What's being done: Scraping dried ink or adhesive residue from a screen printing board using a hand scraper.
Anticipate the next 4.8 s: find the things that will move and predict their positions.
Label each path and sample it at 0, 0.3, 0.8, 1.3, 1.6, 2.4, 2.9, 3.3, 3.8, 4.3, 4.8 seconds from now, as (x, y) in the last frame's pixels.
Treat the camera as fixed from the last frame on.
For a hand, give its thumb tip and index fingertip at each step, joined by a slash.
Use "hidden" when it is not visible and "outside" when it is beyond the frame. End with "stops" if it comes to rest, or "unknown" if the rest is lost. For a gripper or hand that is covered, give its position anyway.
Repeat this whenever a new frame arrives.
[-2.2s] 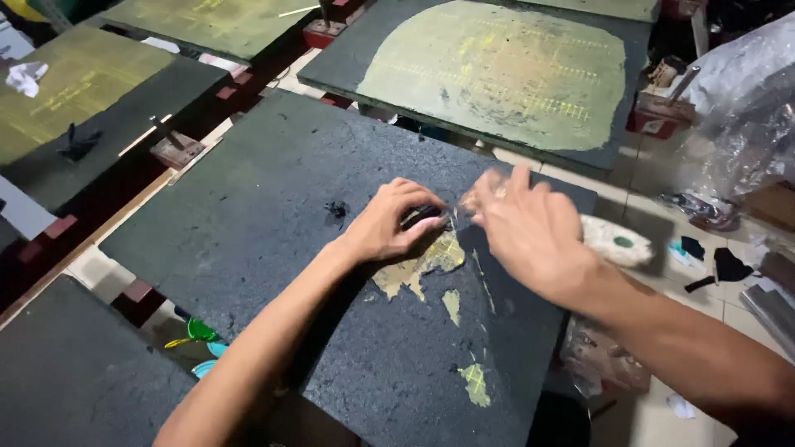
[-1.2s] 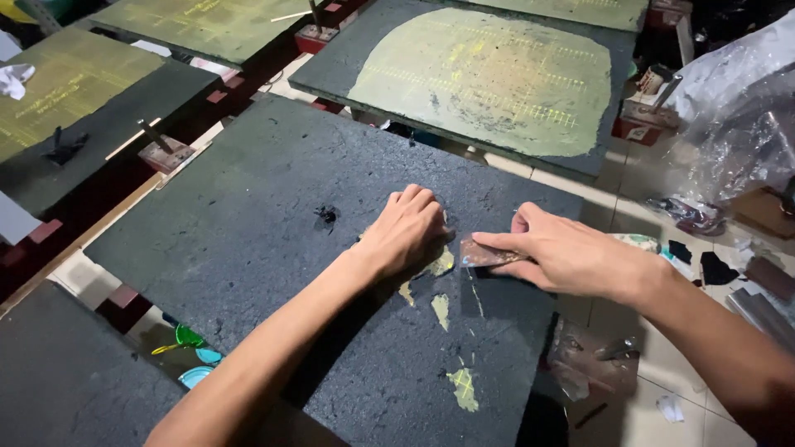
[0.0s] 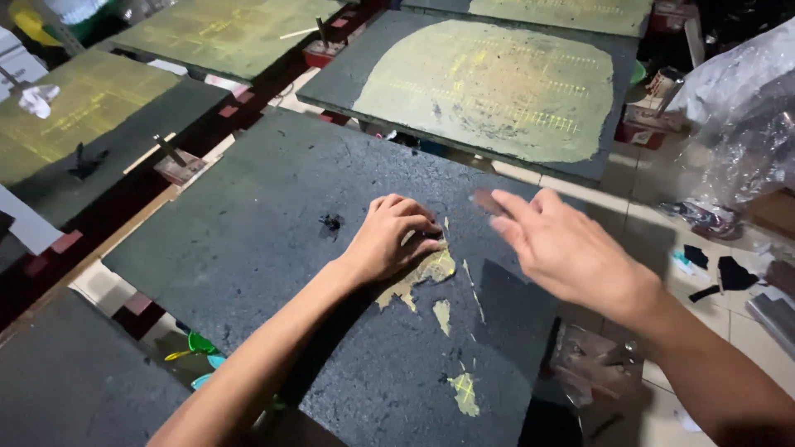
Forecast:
metal hand scraper with white handle: (497, 205) (481, 236) (467, 264) (481, 229) (494, 238) (455, 249) (512, 204) (524, 219) (465, 256) (452, 252) (475, 230)
left hand: (439, 246)/(434, 236) (439, 237)/(427, 230) (432, 226)/(425, 224) (424, 208)/(422, 224) (442, 244)/(428, 226) (431, 221)/(420, 220) (447, 245)/(425, 223) (439, 233)/(425, 233) (427, 225)/(419, 220) (426, 220)/(417, 217) (408, 195)/(416, 178)
right hand: (502, 218)/(498, 198) (484, 243)/(485, 231) (462, 280)/(458, 254) (488, 244)/(482, 218) (496, 256)/(501, 228) (454, 261)/(455, 243) (521, 231)/(520, 188) (527, 242)/(527, 204) (468, 270)/(461, 248) (458, 268)/(455, 248) (485, 245)/(488, 229)

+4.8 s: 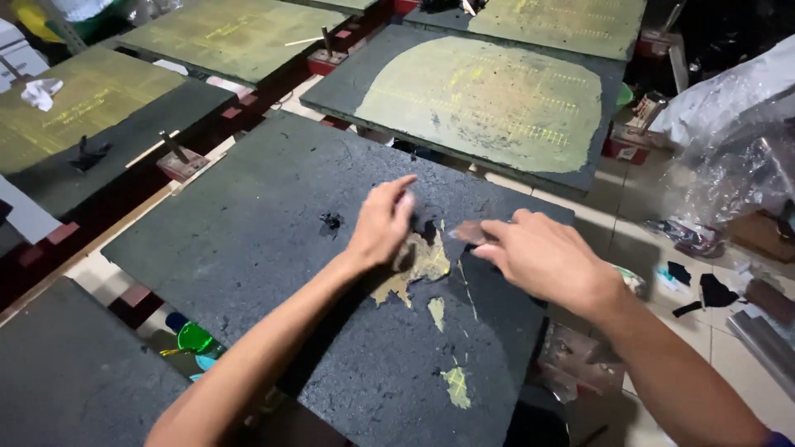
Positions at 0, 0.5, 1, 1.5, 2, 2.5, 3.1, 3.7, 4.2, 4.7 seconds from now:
metal hand scraper with white handle: (475, 233) (478, 238) (457, 272) (438, 251) (442, 252) (431, 248) (436, 237) (443, 224) (435, 273) (434, 246)
left hand: (411, 200)/(418, 184) (433, 239)/(419, 234) (428, 227)/(417, 225) (425, 222)/(413, 221) (423, 218)/(410, 218) (417, 209)/(406, 210) (422, 219)/(418, 212) (419, 234)/(411, 227) (419, 223)/(409, 220) (414, 218)/(404, 214)
right hand: (484, 247)/(486, 233) (484, 251)/(486, 231) (460, 287)/(458, 271) (443, 264)/(452, 256) (452, 265)/(451, 253) (438, 257)/(443, 249) (450, 240)/(435, 234) (462, 223)/(469, 246) (447, 285)/(438, 269) (445, 257)/(445, 249)

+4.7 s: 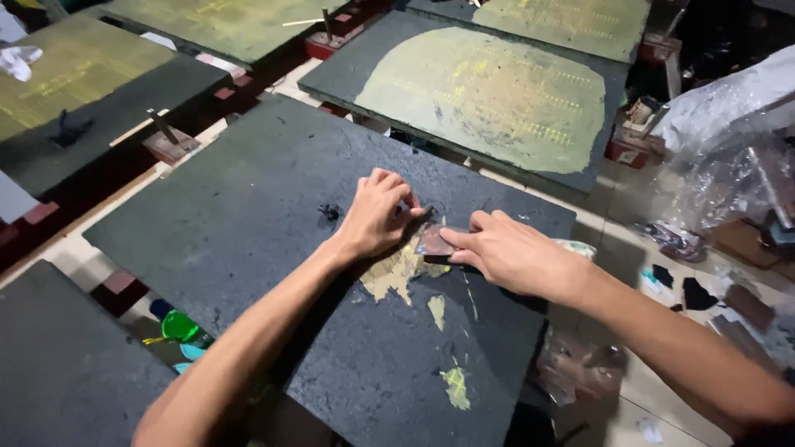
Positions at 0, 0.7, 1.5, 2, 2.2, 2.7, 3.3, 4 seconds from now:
metal hand scraper with white handle: (442, 245) (442, 249) (460, 237) (437, 262) (438, 248) (436, 247) (433, 249) (452, 248)
left hand: (422, 214)/(412, 211) (420, 197)/(431, 195) (435, 221)/(426, 218) (430, 213)/(423, 212) (429, 210)/(420, 209) (431, 210)/(422, 209) (430, 206)/(418, 207) (426, 235)/(428, 206)
right hand: (455, 256)/(454, 248) (456, 263)/(456, 250) (481, 245)/(466, 233) (450, 275)/(452, 259) (451, 261)/(449, 246) (443, 254)/(424, 236) (451, 254)/(438, 237) (467, 265)/(467, 244)

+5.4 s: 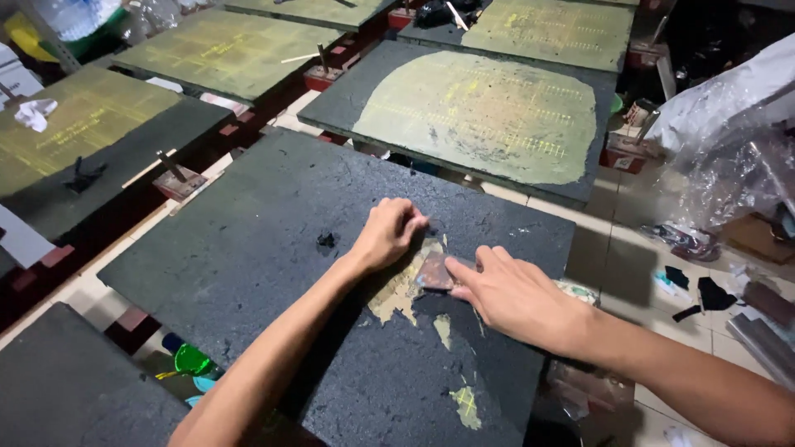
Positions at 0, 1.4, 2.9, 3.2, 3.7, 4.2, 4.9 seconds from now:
metal hand scraper with white handle: (440, 273) (433, 275) (471, 243) (467, 249) (466, 252) (463, 252) (466, 243)
crumpled lump of black ink residue: (325, 241) (325, 241) (325, 241) (325, 241) (325, 241) (338, 227) (352, 212)
left hand: (424, 224)/(419, 225) (419, 228)/(414, 230) (405, 207)/(415, 210) (392, 208)/(400, 201) (315, 152)/(314, 167) (343, 247)/(322, 241) (358, 204)/(351, 205)
right hand: (455, 288)/(456, 270) (451, 287)/(442, 260) (484, 257)/(490, 245) (482, 259)/(486, 246) (482, 265)/(487, 247) (479, 264)/(483, 249) (481, 256)/(483, 240)

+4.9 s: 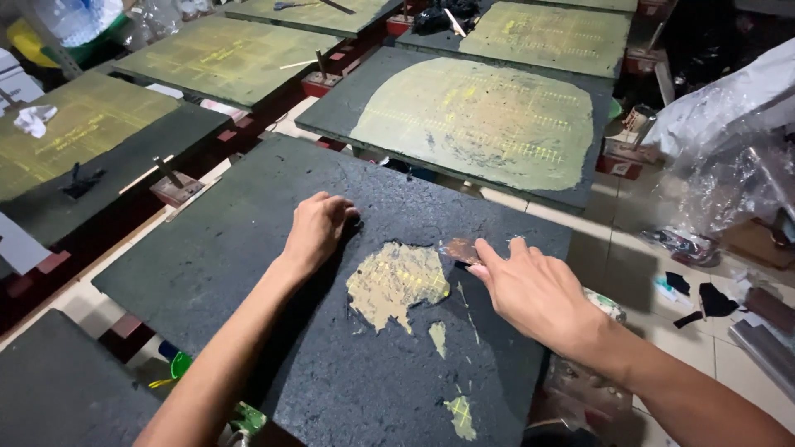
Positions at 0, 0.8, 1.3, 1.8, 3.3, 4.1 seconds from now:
metal hand scraper with white handle: (466, 252) (468, 241) (458, 263) (426, 265) (421, 269) (467, 247)
left hand: (356, 210)/(349, 211) (431, 257)/(424, 235) (430, 242)/(422, 238) (429, 237)/(423, 237) (424, 229)/(419, 228) (419, 247)/(418, 240)
right hand: (481, 266)/(483, 249) (484, 255)/(494, 244) (465, 268)/(477, 267) (442, 278)/(441, 257) (438, 282)/(441, 259) (474, 259)/(484, 240)

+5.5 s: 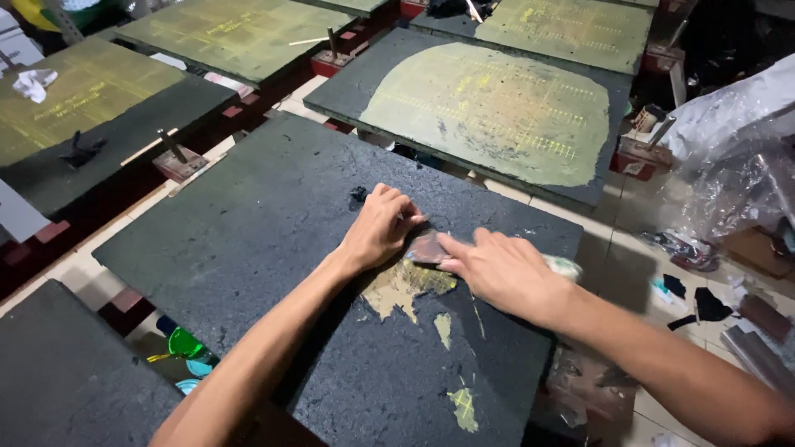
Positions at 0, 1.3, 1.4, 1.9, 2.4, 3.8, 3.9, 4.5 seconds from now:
metal hand scraper with white handle: (430, 250) (462, 266) (451, 269) (462, 255) (476, 239) (430, 244) (429, 246) (473, 237)
left hand: (421, 220)/(412, 220) (444, 230)/(434, 224) (444, 229)/(433, 223) (444, 224)/(434, 220) (413, 197)/(413, 182) (415, 219)/(411, 218) (415, 220)/(411, 218) (407, 181)/(420, 202)
right hand: (448, 260)/(445, 242) (480, 280)/(475, 261) (475, 282)/(463, 261) (479, 271)/(484, 249) (486, 262)/(497, 229) (451, 256)/(447, 245) (447, 259)/(449, 249) (489, 248)/(495, 245)

